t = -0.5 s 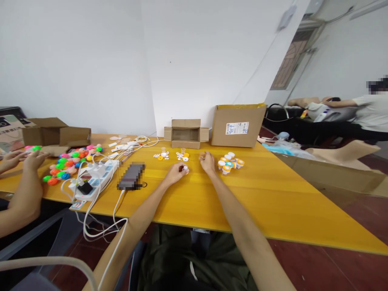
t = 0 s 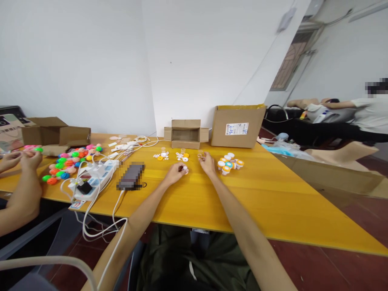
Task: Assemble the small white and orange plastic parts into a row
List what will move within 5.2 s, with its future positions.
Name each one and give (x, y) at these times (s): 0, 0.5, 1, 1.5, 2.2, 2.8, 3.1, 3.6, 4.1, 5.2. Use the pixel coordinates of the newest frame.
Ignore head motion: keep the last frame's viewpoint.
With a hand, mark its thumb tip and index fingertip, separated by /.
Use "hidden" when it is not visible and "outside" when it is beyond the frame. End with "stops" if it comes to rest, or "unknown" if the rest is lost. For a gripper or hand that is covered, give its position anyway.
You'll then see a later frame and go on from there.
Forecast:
clear plastic shell: (201, 156) (190, 169) (189, 172) (188, 172) (187, 173) (187, 172) (187, 172) (186, 172) (183, 170) (182, 174)
left hand: (189, 171)/(186, 171) (188, 170)/(185, 170) (189, 171)/(188, 172) (187, 169)/(187, 172) (187, 169)/(187, 172) (187, 170)/(188, 171) (187, 170)/(188, 171) (188, 171)/(188, 171) (188, 169)/(187, 172) (189, 166)/(187, 163)
right hand: (198, 159)/(198, 153) (184, 175)/(184, 166) (183, 174)/(184, 172) (183, 174)/(182, 173) (183, 174)/(183, 175) (184, 174)/(183, 170) (184, 173)/(181, 172) (185, 174)/(182, 175) (186, 174)/(183, 175) (187, 165)/(185, 166)

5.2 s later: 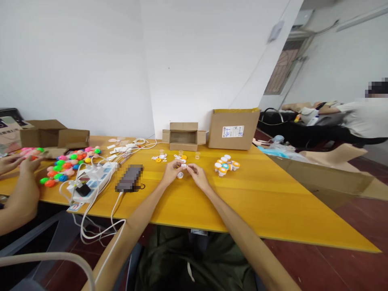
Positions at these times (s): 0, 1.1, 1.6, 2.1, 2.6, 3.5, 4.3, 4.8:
left hand: (186, 167)/(184, 165) (189, 169)/(188, 166) (189, 170)/(188, 167) (190, 170)/(188, 167) (190, 170)/(188, 167) (188, 171)/(189, 170) (185, 175)/(189, 174) (188, 174)/(188, 170)
right hand: (185, 167)/(183, 168) (186, 166)/(184, 174) (187, 166)/(187, 174) (187, 166)/(187, 174) (187, 165)/(189, 175) (187, 165)/(188, 176) (190, 163)/(189, 171) (189, 166)/(187, 169)

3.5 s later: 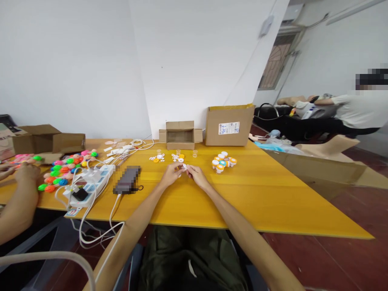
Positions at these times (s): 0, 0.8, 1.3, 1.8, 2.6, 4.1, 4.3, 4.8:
right hand: (184, 164)/(186, 175) (188, 161)/(186, 170) (186, 165)/(185, 168) (182, 170)/(180, 167) (186, 170)/(182, 169) (185, 165)/(187, 173) stops

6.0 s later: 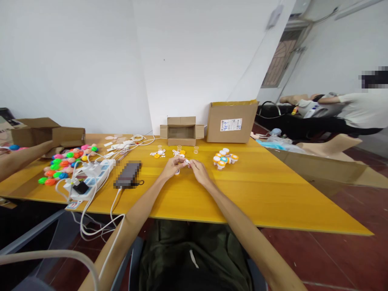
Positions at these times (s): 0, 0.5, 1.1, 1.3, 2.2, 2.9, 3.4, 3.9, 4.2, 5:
small white plastic gear assembly: (187, 162) (188, 161) (187, 168) (186, 168) (189, 166) (194, 159) (195, 158) stops
left hand: (188, 164)/(186, 162) (187, 167)/(187, 166) (186, 167)/(186, 166) (185, 167)/(186, 167) (181, 161)/(180, 167) (185, 173)/(181, 171) (183, 174)/(183, 172) (185, 172)/(185, 169) (185, 172)/(186, 166) (185, 172)/(187, 164)
right hand: (188, 160)/(189, 169) (189, 161)/(189, 168) (188, 172)/(188, 173) (189, 172)/(188, 172) (188, 166)/(185, 167) (195, 160)/(190, 158) (195, 162)/(191, 163) (185, 167)/(183, 170) (182, 169)/(181, 170) (182, 169)/(182, 171)

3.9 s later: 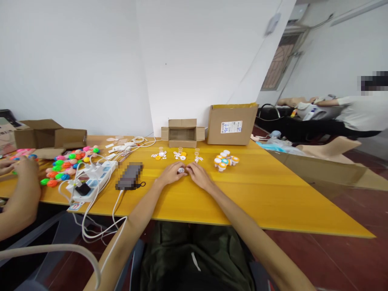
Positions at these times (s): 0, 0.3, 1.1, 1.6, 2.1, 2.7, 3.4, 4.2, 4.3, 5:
clear plastic shell: (181, 171) (183, 170) (185, 169) (185, 169) (186, 170) (189, 166) (182, 174) (184, 171) (185, 171) (190, 170)
left hand: (186, 174)/(186, 171) (186, 174)/(188, 168) (187, 173)/(188, 166) (187, 174)/(188, 166) (188, 173)/(189, 165) (183, 168)/(185, 162) (182, 167)/(184, 161) (187, 172)/(189, 165) (188, 171)/(189, 164) (183, 166)/(184, 161)

